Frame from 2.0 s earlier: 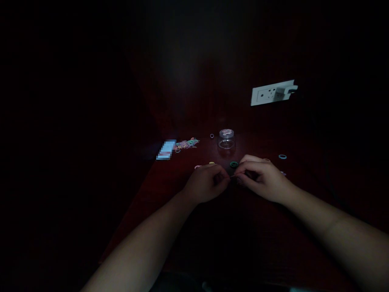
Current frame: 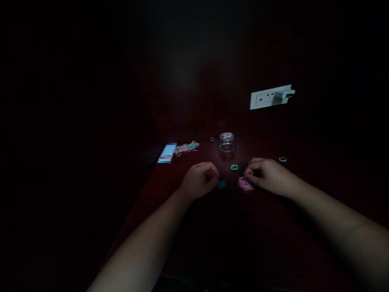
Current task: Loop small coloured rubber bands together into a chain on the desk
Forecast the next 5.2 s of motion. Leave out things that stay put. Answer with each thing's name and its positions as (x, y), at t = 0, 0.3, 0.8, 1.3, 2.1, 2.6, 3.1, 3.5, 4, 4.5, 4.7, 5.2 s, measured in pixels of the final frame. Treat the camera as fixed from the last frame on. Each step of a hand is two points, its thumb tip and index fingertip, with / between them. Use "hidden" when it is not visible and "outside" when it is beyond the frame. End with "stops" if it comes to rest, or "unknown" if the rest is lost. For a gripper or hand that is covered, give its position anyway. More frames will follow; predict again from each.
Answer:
small yellowish rubber band: hidden hidden hidden hidden hidden hidden hidden hidden (199, 159) (215, 157) (208, 160) (231, 174)
left hand: (217, 176)/(216, 178) (206, 168)/(206, 171) (187, 165)/(186, 161) (189, 163)/(187, 158) (197, 157)/(198, 152) (197, 157)/(197, 151) (197, 156)/(197, 152) (194, 156)/(196, 154) (198, 160)/(199, 158) (212, 159)/(215, 156) (207, 162)/(209, 159) (229, 173)/(231, 171)
right hand: (247, 175)/(246, 180) (247, 177)/(247, 181) (245, 173)/(248, 180) (244, 169)/(249, 178) (241, 171)/(249, 181) (241, 171)/(251, 181) (241, 171)/(251, 181) (241, 170)/(252, 180) (240, 171)/(251, 180) (237, 174)/(244, 183) (238, 175)/(243, 183) (237, 179)/(235, 178)

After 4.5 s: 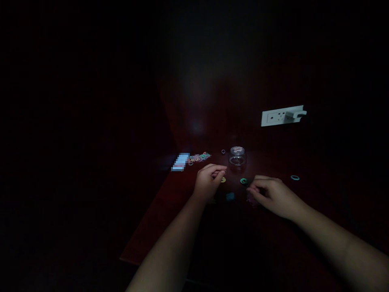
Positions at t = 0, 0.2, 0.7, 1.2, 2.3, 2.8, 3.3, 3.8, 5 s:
small yellowish rubber band: (226, 170) (218, 172) (241, 187) (244, 190) (243, 189) (245, 190) (243, 191) (243, 189) (241, 187)
left hand: (223, 171)/(226, 168) (218, 173)/(219, 170) (239, 186)/(241, 185) (243, 190)/(244, 187) (242, 191)/(242, 187) (243, 193)/(243, 188) (242, 190)/(242, 189) (240, 189)/(240, 188) (238, 187)/(238, 185)
right hand: (247, 188)/(253, 197) (247, 189)/(252, 197) (247, 192)/(245, 191) (246, 191)/(246, 194) (246, 190)/(247, 194) (247, 191)/(248, 195) (247, 191)/(246, 192) stops

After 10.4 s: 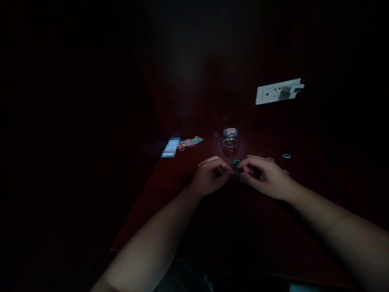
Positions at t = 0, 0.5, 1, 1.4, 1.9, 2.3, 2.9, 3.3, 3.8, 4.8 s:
small yellowish rubber band: (236, 172) (236, 172) (236, 172) (236, 172) (235, 172) (236, 173) (236, 174) (236, 176) (201, 169) (198, 172)
left hand: (232, 172)/(231, 173) (233, 174)/(232, 174) (232, 173)/(233, 172) (232, 173)/(232, 173) (232, 172)/(231, 174) (233, 172)/(231, 174) (233, 174)/(231, 176) (234, 175)/(231, 178) (201, 170)/(202, 170) (195, 172)/(199, 174)
right hand: (241, 174)/(240, 173) (241, 173)/(240, 176) (241, 173)/(241, 176) (241, 174)/(241, 177) (241, 173)/(242, 178) (241, 173)/(242, 178) (240, 174)/(243, 180) (240, 175)/(243, 181) (241, 172)/(245, 177) (241, 172)/(246, 178)

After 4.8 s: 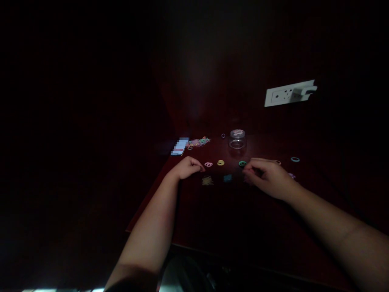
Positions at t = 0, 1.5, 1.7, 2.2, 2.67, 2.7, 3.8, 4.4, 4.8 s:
left hand: (201, 170)/(205, 172) (201, 163)/(205, 163) (198, 161)/(201, 158) (201, 154)/(204, 151) (205, 151)/(202, 145) (205, 150)/(202, 146) (204, 150)/(205, 149) stops

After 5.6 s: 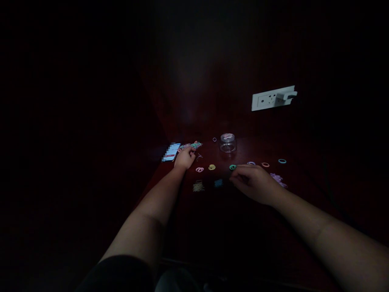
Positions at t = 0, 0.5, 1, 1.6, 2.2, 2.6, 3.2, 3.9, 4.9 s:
small pale rubber band: hidden (196, 155) (223, 173) (228, 183) (229, 184) (229, 182) (229, 178) stops
left hand: (192, 153)/(195, 150) (197, 154)/(193, 151) (222, 175)/(213, 172) (229, 187)/(222, 178) (228, 187)/(222, 178) (227, 185)/(222, 178) (228, 184)/(228, 176) (225, 180)/(226, 180) (223, 179)/(224, 180)
right hand: (232, 179)/(235, 183) (231, 178)/(234, 183) (233, 177)/(226, 170) (231, 180)/(230, 183) (232, 182)/(231, 185) (232, 182)/(232, 184) (233, 178)/(234, 181) stops

